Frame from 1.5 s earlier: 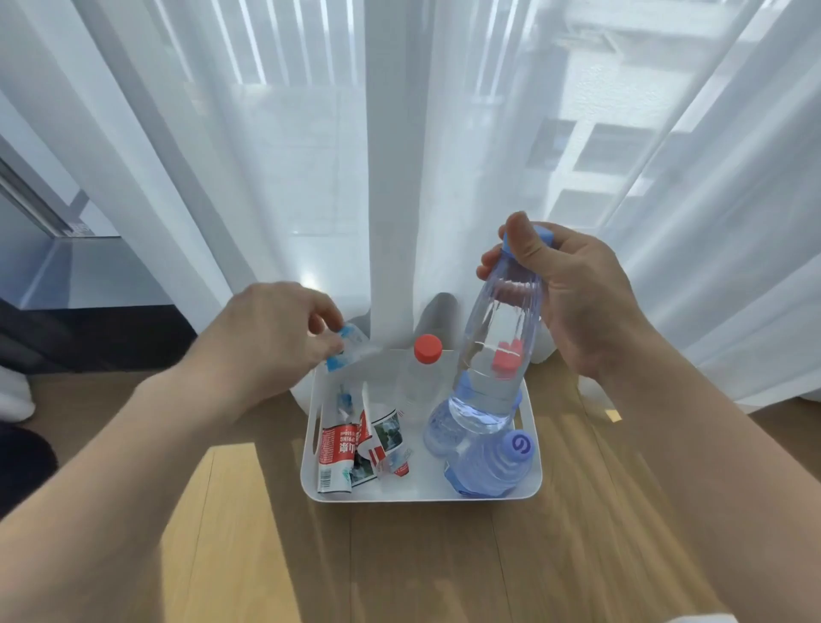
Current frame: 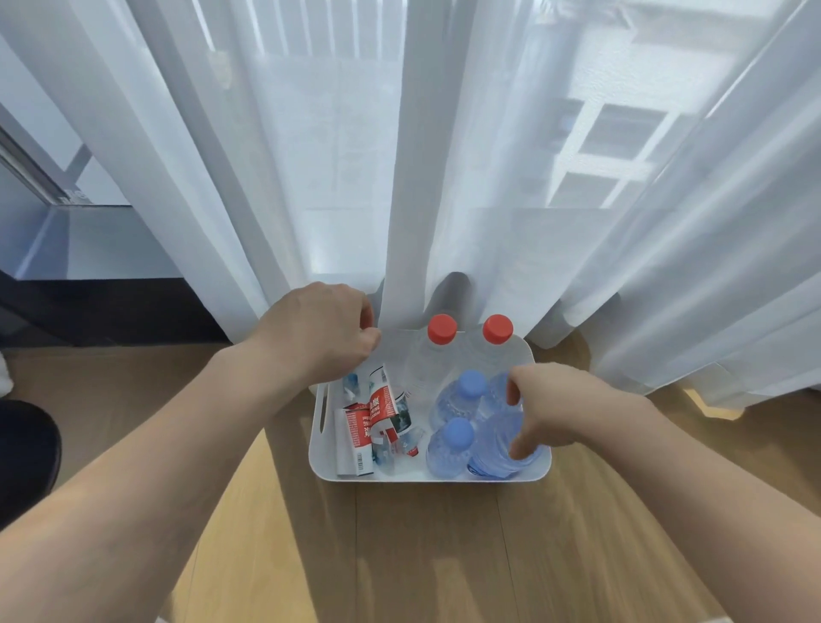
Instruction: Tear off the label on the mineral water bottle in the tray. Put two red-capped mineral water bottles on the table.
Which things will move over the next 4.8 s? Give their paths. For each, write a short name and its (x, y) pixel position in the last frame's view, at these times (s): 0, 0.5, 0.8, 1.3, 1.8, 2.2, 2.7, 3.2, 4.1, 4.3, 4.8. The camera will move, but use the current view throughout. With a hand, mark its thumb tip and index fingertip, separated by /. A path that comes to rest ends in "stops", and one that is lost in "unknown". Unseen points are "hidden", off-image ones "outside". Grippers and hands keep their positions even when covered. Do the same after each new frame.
ribbed bottle with blue logo cap: (498, 444) (504, 432) (540, 391) (520, 427) (501, 442) (505, 440) (505, 440) (505, 440) hidden hidden hidden
red-capped water bottle: (431, 360) (431, 360) (431, 360) (431, 360) (431, 360) (431, 360) (438, 352) (497, 238) hidden hidden hidden
red-capped water bottle: (488, 352) (488, 352) (488, 352) (488, 352) (488, 352) (488, 352) (545, 306) hidden hidden hidden hidden
left hand: (380, 320)/(368, 324) (381, 319)/(369, 322) (399, 318)/(387, 322) (394, 318)/(380, 320) (385, 345)/(375, 342) (429, 376)/(396, 319) (439, 376)/(432, 330) (507, 289)/(491, 230) unknown
right hand: (516, 448)/(516, 403) (518, 425)/(512, 404) (573, 381)/(566, 358) (542, 418)/(527, 397) (514, 442)/(524, 412) (471, 359)/(489, 335) (472, 369)/(480, 336) (552, 217)/(547, 179) unknown

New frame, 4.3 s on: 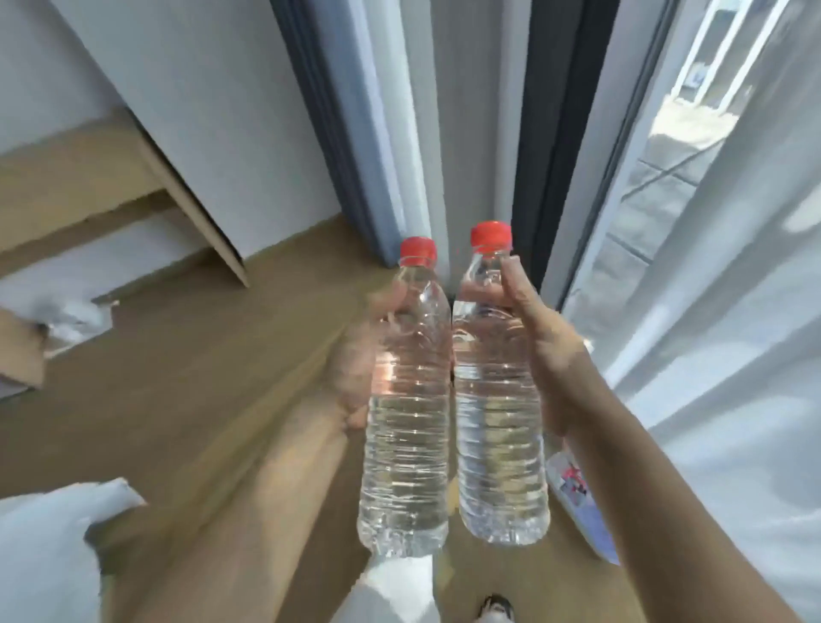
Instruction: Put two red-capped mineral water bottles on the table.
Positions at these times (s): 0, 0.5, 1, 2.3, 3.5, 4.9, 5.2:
red-capped water bottle: (408, 398) outside outside outside outside outside outside
red-capped water bottle: (498, 385) outside outside outside outside outside outside
left hand: (421, 285)/(452, 302) outside outside outside outside outside outside
right hand: (506, 269)/(451, 299) outside outside outside outside outside outside

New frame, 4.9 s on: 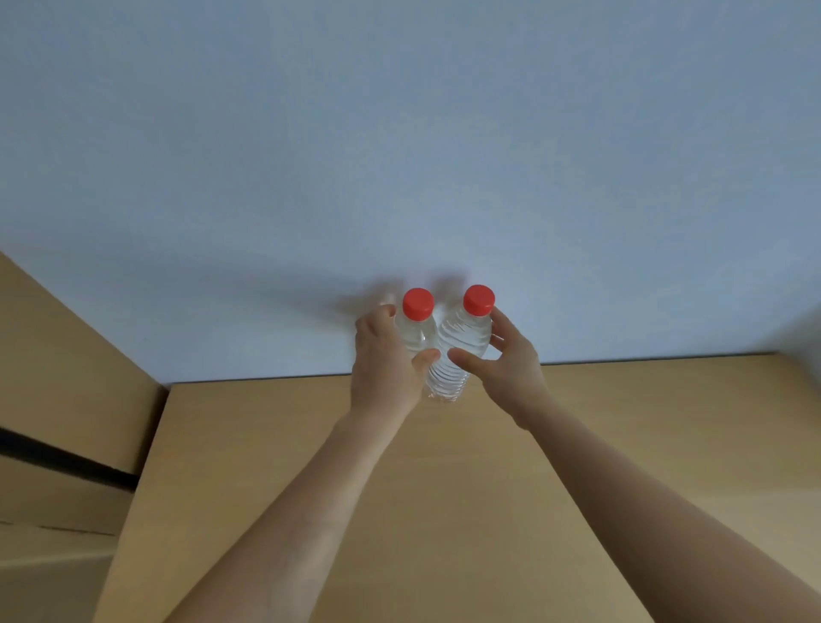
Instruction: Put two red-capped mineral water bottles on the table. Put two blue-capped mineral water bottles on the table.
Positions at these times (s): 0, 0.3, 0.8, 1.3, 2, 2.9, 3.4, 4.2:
red-capped water bottle: (413, 342) (437, 350) hidden hidden hidden hidden hidden hidden
red-capped water bottle: (459, 344) (496, 357) hidden hidden hidden hidden hidden hidden
left hand: (437, 350)/(391, 307) (500, 356)/(477, 336) outside unknown
right hand: (448, 351)/(474, 301) (599, 363)/(606, 338) unknown

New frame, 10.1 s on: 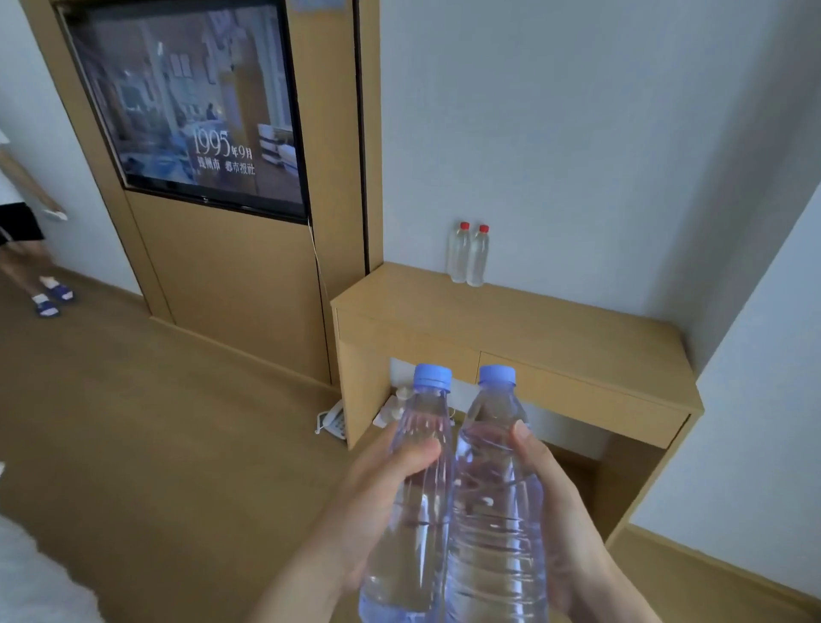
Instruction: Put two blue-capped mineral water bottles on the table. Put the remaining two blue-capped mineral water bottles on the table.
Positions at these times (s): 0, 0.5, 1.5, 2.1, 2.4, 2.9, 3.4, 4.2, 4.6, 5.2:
smooth blue-capped water bottle: (410, 507) (309, 348) (433, 227) (445, 228) (452, 240) (459, 248) (470, 236) hidden hidden hidden
ribbed bottle with blue logo cap: (496, 511) (343, 330) (453, 228) (457, 230) (464, 238) (471, 242) (482, 240) hidden hidden hidden
left hand: (440, 455)/(450, 416) (330, 331)/(344, 324) (445, 230)/(447, 232) (454, 247)/(448, 241) (460, 259)/(459, 252) (465, 264)/(459, 258) (512, 261)/(512, 255) outside unknown
right hand: (514, 435)/(464, 452) (364, 303)/(342, 320) (456, 222)/(451, 233) (454, 243)/(470, 244) (460, 258)/(473, 251) (467, 259)/(481, 255) (525, 260)/(530, 256) outside unknown

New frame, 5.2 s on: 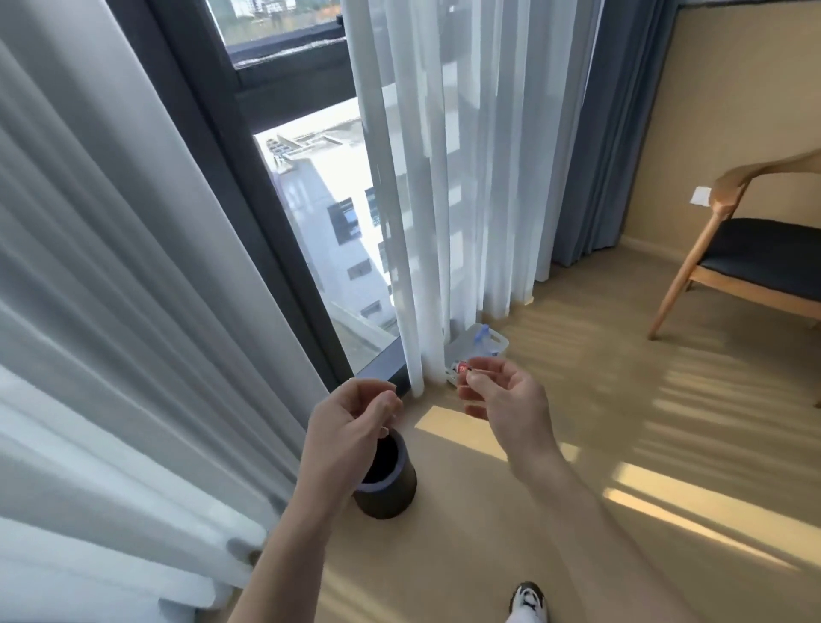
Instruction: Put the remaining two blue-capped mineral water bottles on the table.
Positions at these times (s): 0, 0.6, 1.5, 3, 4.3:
smooth blue-capped water bottle: hidden hidden (522, 188) (478, 349) (489, 210)
smooth blue-capped water bottle: hidden hidden (526, 184) (486, 338) (502, 192)
left hand: (389, 392)/(400, 393) (594, 264)/(607, 262) (511, 161)/(516, 158) (485, 342)/(475, 340) (470, 190)/(479, 190)
right hand: (470, 374)/(465, 364) (684, 283)/(681, 273) (563, 172)/(559, 167) (492, 335)/(480, 333) (487, 180)/(485, 188)

